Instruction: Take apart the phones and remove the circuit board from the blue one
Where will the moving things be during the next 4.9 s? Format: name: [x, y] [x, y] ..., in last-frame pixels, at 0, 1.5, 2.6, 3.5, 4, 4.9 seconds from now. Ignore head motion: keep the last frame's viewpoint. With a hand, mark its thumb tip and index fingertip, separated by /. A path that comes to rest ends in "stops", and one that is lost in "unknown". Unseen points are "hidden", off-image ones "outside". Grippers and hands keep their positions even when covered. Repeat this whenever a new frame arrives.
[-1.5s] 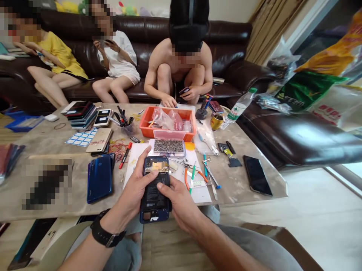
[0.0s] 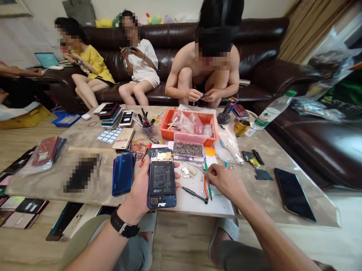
blue phone with exposed battery: [162, 178] [177, 182] [208, 196] [204, 198] [201, 196] [200, 196]
white and blue electric screwdriver: [232, 149] [232, 149] [246, 126] [232, 130] [229, 129] [223, 128]
left hand: [151, 156]/[178, 165] [168, 159]/[191, 166] [193, 162]/[214, 159] [191, 166]/[210, 161] [189, 162]/[206, 159] [189, 162]/[205, 159]
right hand: [209, 172]/[209, 175] [247, 161]/[250, 158] [267, 129]/[224, 139] [238, 141]/[209, 147] [245, 137]/[210, 143] [234, 135]/[205, 142]

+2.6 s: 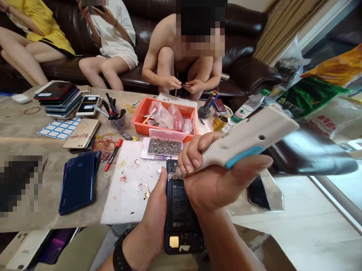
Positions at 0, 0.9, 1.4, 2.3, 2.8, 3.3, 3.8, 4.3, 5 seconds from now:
blue phone with exposed battery: [182, 209] [178, 210] [175, 208] [173, 209] [172, 209] [174, 211] [174, 212] [173, 212] [172, 209]
white and blue electric screwdriver: [240, 142] [219, 150] [214, 145] [206, 142] [207, 139] [217, 136] [210, 137] [203, 135] [212, 131]
left hand: [168, 166]/[192, 163] [166, 170]/[187, 164] [163, 167]/[183, 162] [163, 167]/[181, 162] [163, 167]/[184, 164] [165, 171]/[183, 169] [164, 172]/[181, 170] [164, 173]/[183, 171] [161, 174]/[182, 176]
right hand: [268, 147]/[205, 149] [227, 165]/[184, 161] [234, 156]/[186, 154] [221, 153]/[180, 152] [226, 144]/[183, 147] [234, 139]/[189, 144] [224, 146]/[181, 145] [222, 140]/[181, 145] [228, 140]/[187, 143]

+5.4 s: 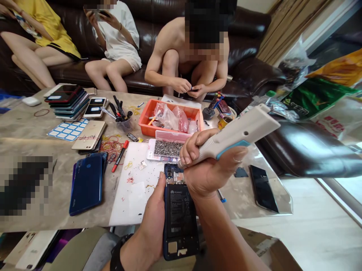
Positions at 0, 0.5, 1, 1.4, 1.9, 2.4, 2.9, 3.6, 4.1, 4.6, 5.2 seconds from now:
white and blue electric screwdriver: [232, 135] [229, 136] [239, 136] [239, 135] [233, 136] [240, 135] [239, 135] [240, 134] [245, 135] [240, 134] [246, 135]
left hand: [168, 174]/[189, 178] [168, 176]/[186, 177] [167, 174]/[186, 177] [166, 172]/[182, 172] [165, 173]/[185, 178] [165, 173]/[183, 176] [163, 173]/[187, 182] [162, 173]/[190, 187] stops
right hand: [244, 142]/[201, 146] [247, 146]/[198, 146] [251, 142]/[206, 145] [246, 142]/[206, 145] [245, 143]/[201, 145] [251, 142]/[206, 144] [253, 141]/[208, 143] [252, 140]/[207, 143] [260, 139]/[212, 142] [251, 139]/[211, 142] [252, 140]/[212, 142]

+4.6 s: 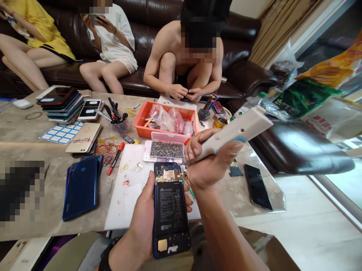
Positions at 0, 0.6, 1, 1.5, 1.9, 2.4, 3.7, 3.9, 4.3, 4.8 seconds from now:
blue phone with exposed battery: [171, 209] [170, 209] [168, 207] [168, 206] [168, 206] [168, 205] [163, 200] [157, 194] [152, 193] [151, 197]
white and blue electric screwdriver: [230, 135] [235, 135] [240, 136] [239, 142] [235, 142] [229, 144] [241, 143] [235, 141] [205, 144] [202, 136]
left hand: [156, 174]/[187, 186] [157, 173]/[188, 186] [155, 172]/[184, 183] [154, 172]/[184, 182] [155, 171]/[185, 181] [154, 172]/[183, 182] [151, 170]/[178, 179] [141, 166]/[170, 170] [136, 166]/[162, 166] [137, 167]/[155, 164]
right hand: [239, 139]/[203, 142] [241, 140]/[204, 143] [261, 140]/[211, 144] [254, 150]/[206, 151] [246, 150]/[203, 152] [248, 154]/[199, 155] [269, 150]/[208, 152] [259, 146]/[207, 149] [219, 148]/[184, 152] [220, 139]/[177, 148]

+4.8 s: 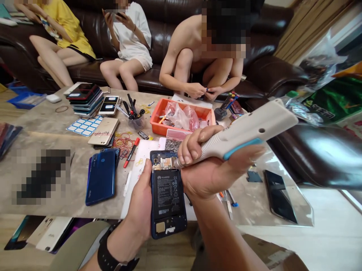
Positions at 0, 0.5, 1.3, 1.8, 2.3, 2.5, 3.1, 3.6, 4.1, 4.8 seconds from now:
blue phone with exposed battery: [167, 193] [168, 195] [170, 197] [170, 196] [166, 192] [165, 191] [154, 155] [166, 159] [165, 158] [156, 153]
white and blue electric screwdriver: [240, 134] [231, 132] [223, 136] [227, 134] [233, 138] [233, 141] [182, 169] [179, 180] stops
right hand: [269, 138]/[206, 146] [256, 138]/[201, 145] [239, 149]/[190, 151] [235, 145]/[195, 147] [255, 131]/[208, 140] [253, 130]/[212, 139] [168, 161]/[170, 159] [167, 162]/[166, 160] [164, 162]/[165, 162] [163, 164]/[163, 161]

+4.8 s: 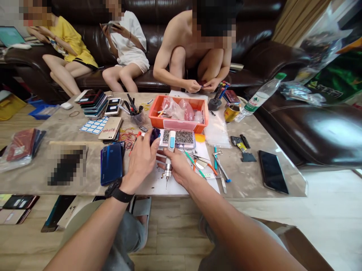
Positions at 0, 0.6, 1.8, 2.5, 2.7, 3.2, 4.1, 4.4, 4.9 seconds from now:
blue phone with exposed battery: [154, 140] [157, 162] [172, 164] [156, 160] [159, 161] [161, 162] [157, 162] [155, 162] [153, 162]
white and blue electric screwdriver: [170, 154] [215, 150] [227, 136] [231, 158] stops
small metal shield plate: hidden hidden hidden [201, 164] [201, 164] [202, 159] [205, 150] [200, 145] [206, 145]
left hand: [159, 141]/[153, 132] [145, 135]/[166, 147] [158, 142]/[180, 147] [144, 139]/[165, 143] [148, 138]/[169, 144] [152, 140]/[170, 144] [149, 139]/[166, 142] [147, 139]/[164, 143] [144, 140]/[162, 146]
right hand: [160, 148]/[161, 146] [199, 143]/[206, 142] [214, 126]/[214, 132] [224, 154]/[226, 152] [210, 161]/[211, 163] [203, 163]/[205, 160] [208, 151]/[209, 153] [198, 148]/[198, 149] [187, 156]/[188, 154]

